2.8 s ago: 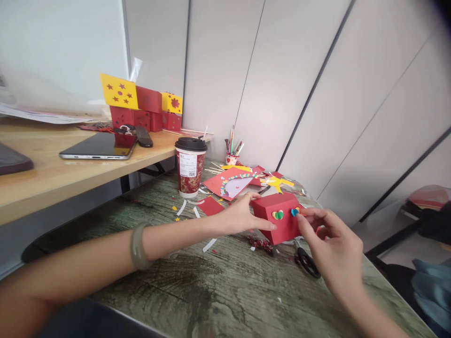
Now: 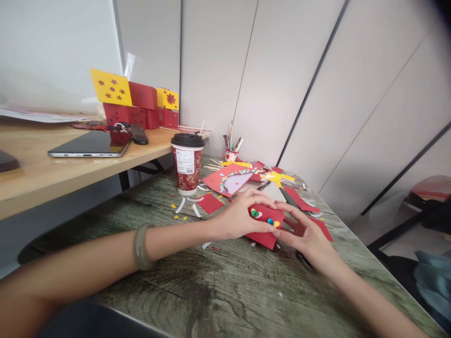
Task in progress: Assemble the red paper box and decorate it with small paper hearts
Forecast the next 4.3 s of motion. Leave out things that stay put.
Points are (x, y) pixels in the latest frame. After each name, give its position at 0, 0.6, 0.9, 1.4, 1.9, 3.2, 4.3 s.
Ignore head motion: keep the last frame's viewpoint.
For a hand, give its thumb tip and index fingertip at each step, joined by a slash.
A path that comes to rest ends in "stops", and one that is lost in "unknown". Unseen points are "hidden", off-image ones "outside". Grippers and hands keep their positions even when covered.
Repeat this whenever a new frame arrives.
left hand: (277, 233)/(278, 209) (278, 234)/(278, 211) (278, 234)/(279, 211) (272, 230)/(279, 212) (274, 233)/(279, 214) (266, 236)/(277, 214) (268, 237)/(277, 212)
right hand: (275, 228)/(273, 207) (276, 225)/(273, 208) (274, 225)/(272, 208) (276, 225)/(272, 209) (273, 227)/(270, 211) (271, 237)/(267, 209) (272, 235)/(266, 209)

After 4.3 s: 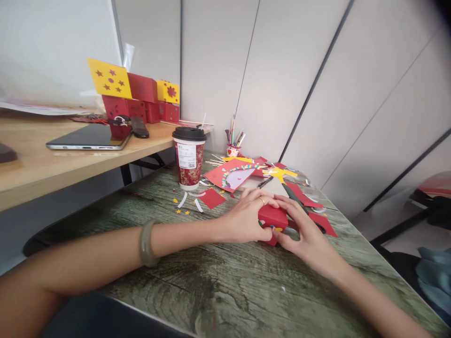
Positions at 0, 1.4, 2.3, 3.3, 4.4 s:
left hand: (271, 232)/(281, 207) (273, 232)/(280, 209) (275, 241)/(280, 209) (274, 240)/(280, 209) (279, 238)/(278, 210)
right hand: (275, 230)/(269, 204) (280, 231)/(270, 203) (282, 234)/(270, 200) (289, 239)/(287, 244) (285, 237)/(285, 243)

